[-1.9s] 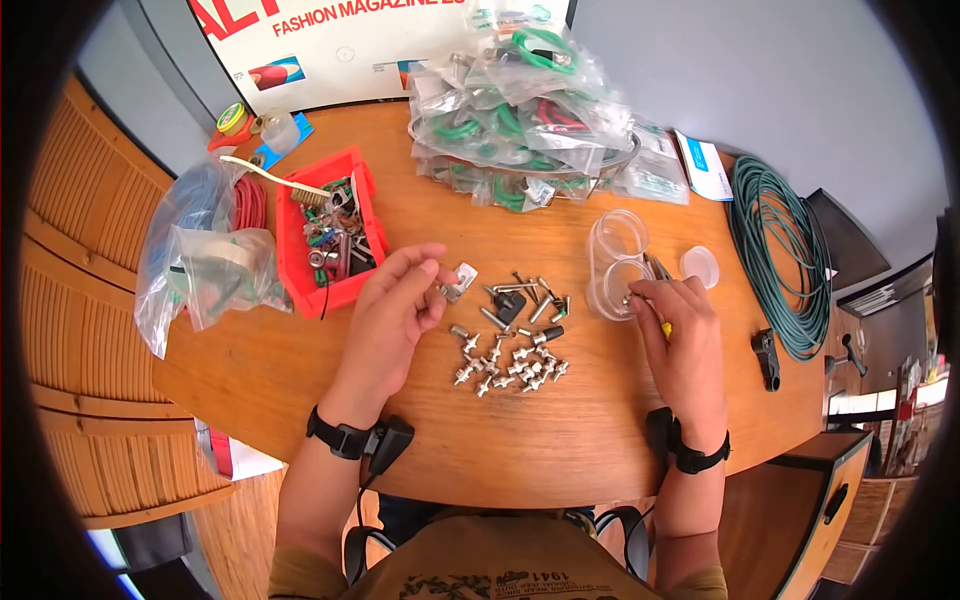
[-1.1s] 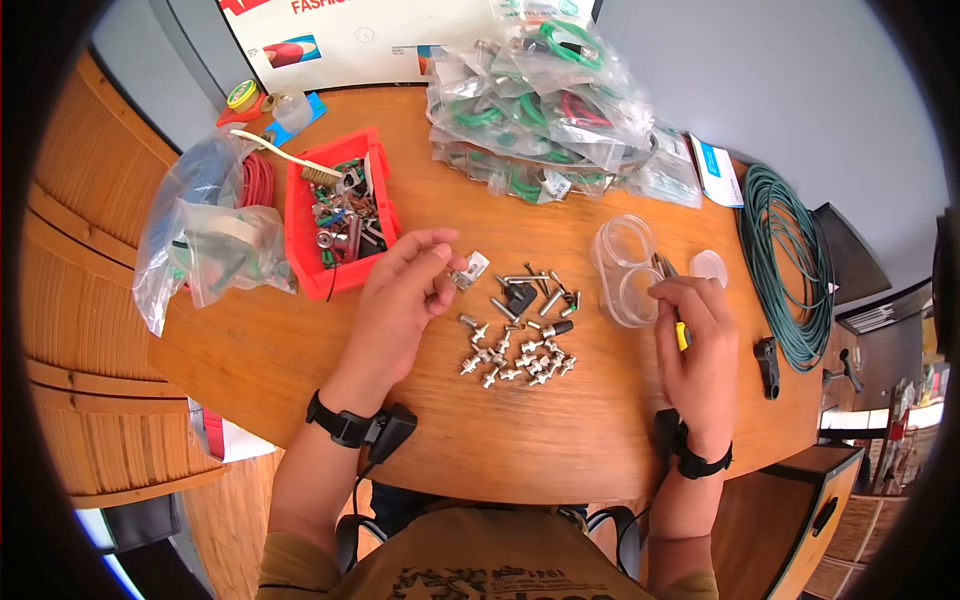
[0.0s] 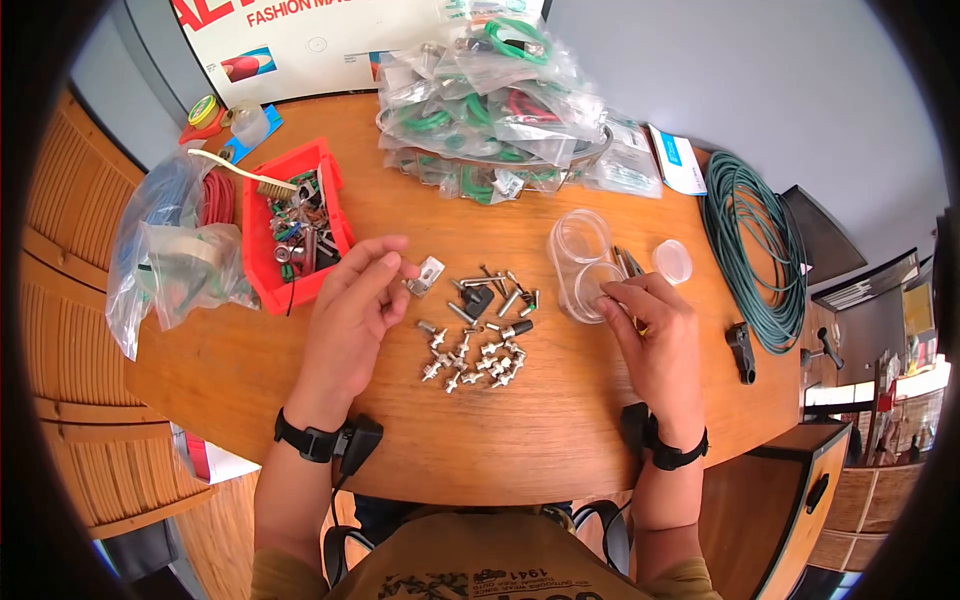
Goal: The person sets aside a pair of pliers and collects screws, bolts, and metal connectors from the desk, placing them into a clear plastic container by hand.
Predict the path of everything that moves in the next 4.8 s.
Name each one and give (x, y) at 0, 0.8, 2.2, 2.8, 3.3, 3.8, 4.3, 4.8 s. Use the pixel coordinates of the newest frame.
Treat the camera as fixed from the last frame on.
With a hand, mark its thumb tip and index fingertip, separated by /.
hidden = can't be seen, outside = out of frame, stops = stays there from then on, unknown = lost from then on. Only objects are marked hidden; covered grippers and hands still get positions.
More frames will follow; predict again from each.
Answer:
clear plastic container: (583, 265) (583, 265) (583, 265) (583, 265) (583, 265) (583, 265) (599, 243) (590, 237)
silver metal connector: (513, 349) (513, 349) (501, 361) (607, 284) (622, 283) hidden hidden hidden
silver metal connector: (502, 379) (502, 379) (502, 379) (502, 379) (502, 379) (500, 379) (606, 278) (604, 254)
right hand: (599, 306)/(607, 291) (532, 382)/(527, 364) (533, 370)/(504, 346) (600, 300)/(610, 285) (623, 291)/(634, 282) (496, 394)/(502, 354) (615, 286)/(617, 273) (619, 268)/(621, 250)

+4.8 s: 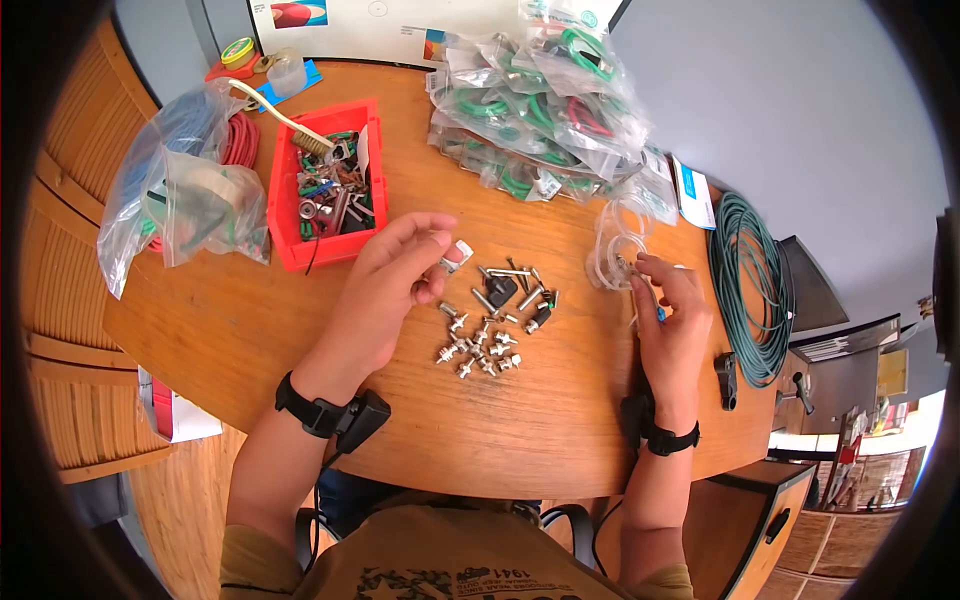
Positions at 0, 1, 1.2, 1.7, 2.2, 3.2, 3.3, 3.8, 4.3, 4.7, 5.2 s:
clear plastic container: (618, 249) (592, 284) stops
black and silver plug: (538, 319) (538, 319) (538, 319) (538, 319) (538, 319) (538, 319) (538, 319) (538, 319) (538, 319) (538, 319) (545, 362)
right hand: (641, 281)/(646, 265) (512, 383)/(499, 356) (510, 377)/(500, 359) (522, 379)/(513, 359) (604, 333)/(614, 311) (591, 341)/(598, 331) (560, 362)/(561, 345) (531, 366)/(512, 351) (622, 325)/(619, 312) (621, 316)/(621, 304) (554, 366)/(544, 348)

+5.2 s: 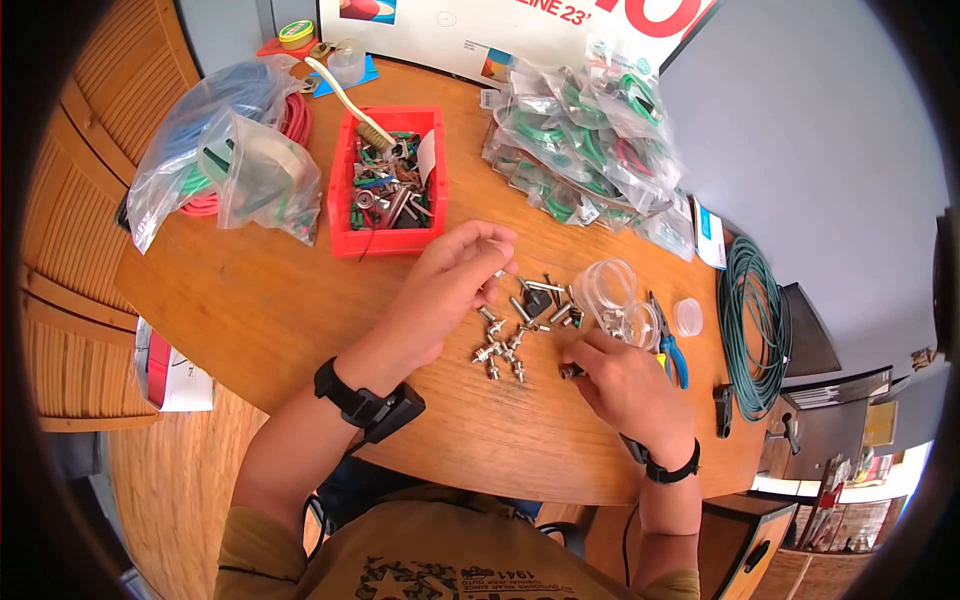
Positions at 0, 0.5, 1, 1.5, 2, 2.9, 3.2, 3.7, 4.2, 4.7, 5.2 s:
silver metal connector: (519, 371) (519, 371) (517, 369) (650, 316) hidden hidden hidden hidden hidden hidden hidden
black and silver plug: (571, 371) (540, 321) hidden hidden hidden hidden hidden hidden hidden hidden hidden
right hand: (579, 375)/(572, 358) (563, 326)/(552, 312) (517, 378)/(524, 363) (657, 331)/(659, 319) (537, 366)/(536, 345) (517, 374)/(517, 354) (653, 329)/(653, 307) (667, 324)/(666, 308) (668, 319)/(672, 305) (506, 392)/(503, 356) (516, 374)/(504, 359)

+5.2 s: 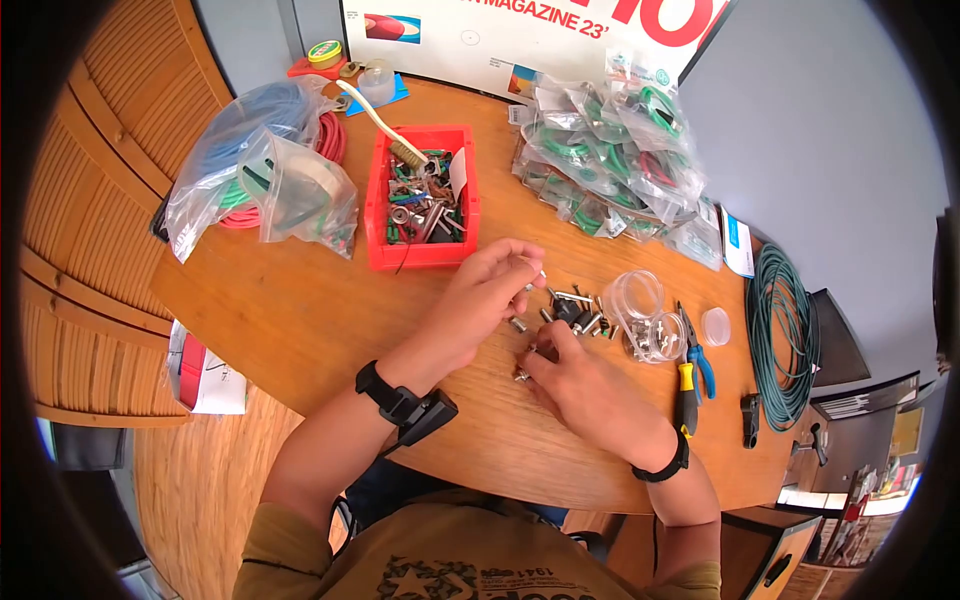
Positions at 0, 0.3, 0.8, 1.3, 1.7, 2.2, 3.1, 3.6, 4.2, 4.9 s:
clear plastic container: (643, 315) (643, 315) (643, 315) (643, 315) (643, 315) (643, 315) (643, 315) (643, 315) (653, 312) (681, 307)
silver metal connector: (522, 375) (537, 379) (556, 372) (556, 372) (556, 372) (556, 372) (693, 331) hidden hidden hidden
silver metal connector: hidden hidden (549, 348) (548, 352) (548, 352) (548, 352) (693, 336) hidden hidden hidden
right hand: (544, 382)/(533, 368) (558, 382)/(544, 365) (562, 382)/(553, 372) (668, 355)/(671, 334) (682, 336)/(684, 321) (658, 338)/(662, 327) (682, 358)/(679, 332) (695, 342)/(692, 325) (662, 354)/(670, 338) (658, 348)/(667, 333)

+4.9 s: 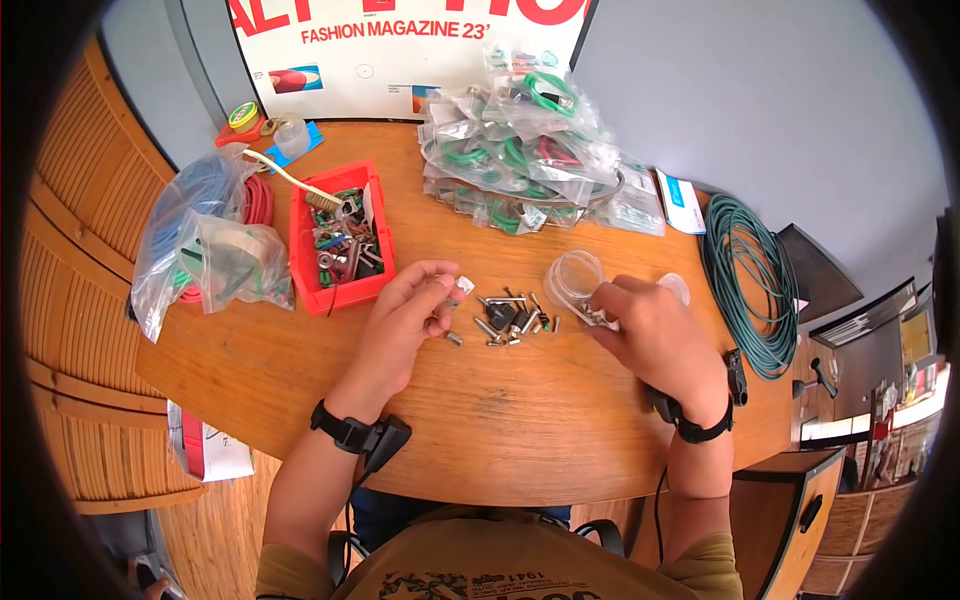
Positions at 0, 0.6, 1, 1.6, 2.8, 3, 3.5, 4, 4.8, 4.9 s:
short silver metal sleeve: hidden hidden hidden hidden (538, 355) (538, 355) (538, 355) (550, 384) (581, 277) hidden
right hand: (597, 332)/(603, 315) (547, 328)/(529, 309) (547, 331)/(531, 316) (544, 332)/(531, 317) (591, 293)/(584, 282) (562, 321)/(556, 307) (574, 314)/(559, 297) (558, 383)/(556, 374) (589, 287)/(591, 282) (589, 289)/(589, 284)

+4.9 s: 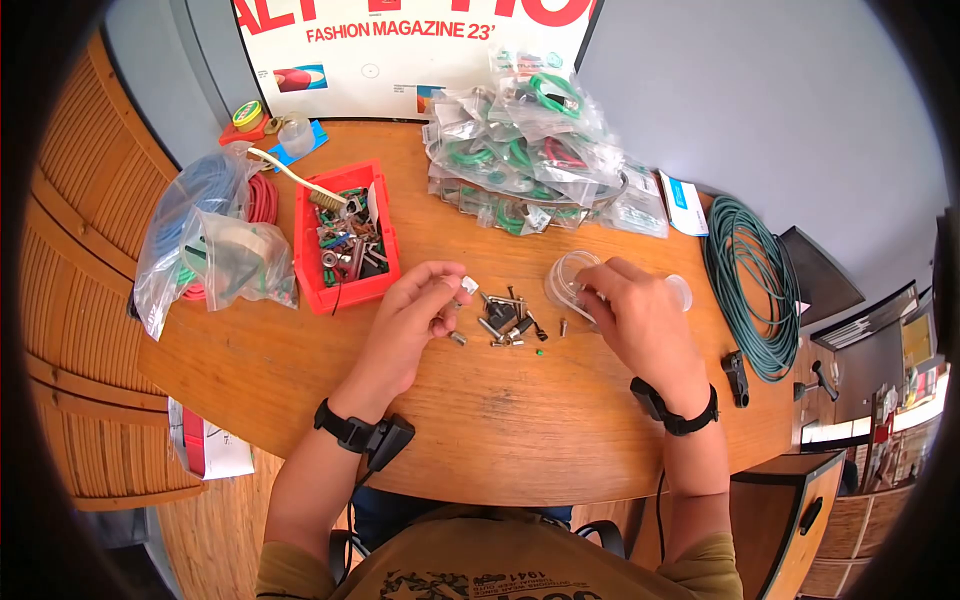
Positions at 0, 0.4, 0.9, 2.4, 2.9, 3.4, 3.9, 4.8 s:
thin metal spacer: (562, 327) (559, 325) (583, 280) hidden hidden hidden hidden hidden
short silver metal sleeve: hidden hidden hidden hidden (514, 350) (514, 350) (514, 350) (550, 298)
right hand: (593, 290)/(593, 285) (571, 334)/(569, 339) (590, 295)/(589, 284) (545, 341)/(551, 333) (592, 287)/(589, 275) (539, 333)/(531, 324) (576, 291)/(577, 279) (570, 307)/(570, 299)

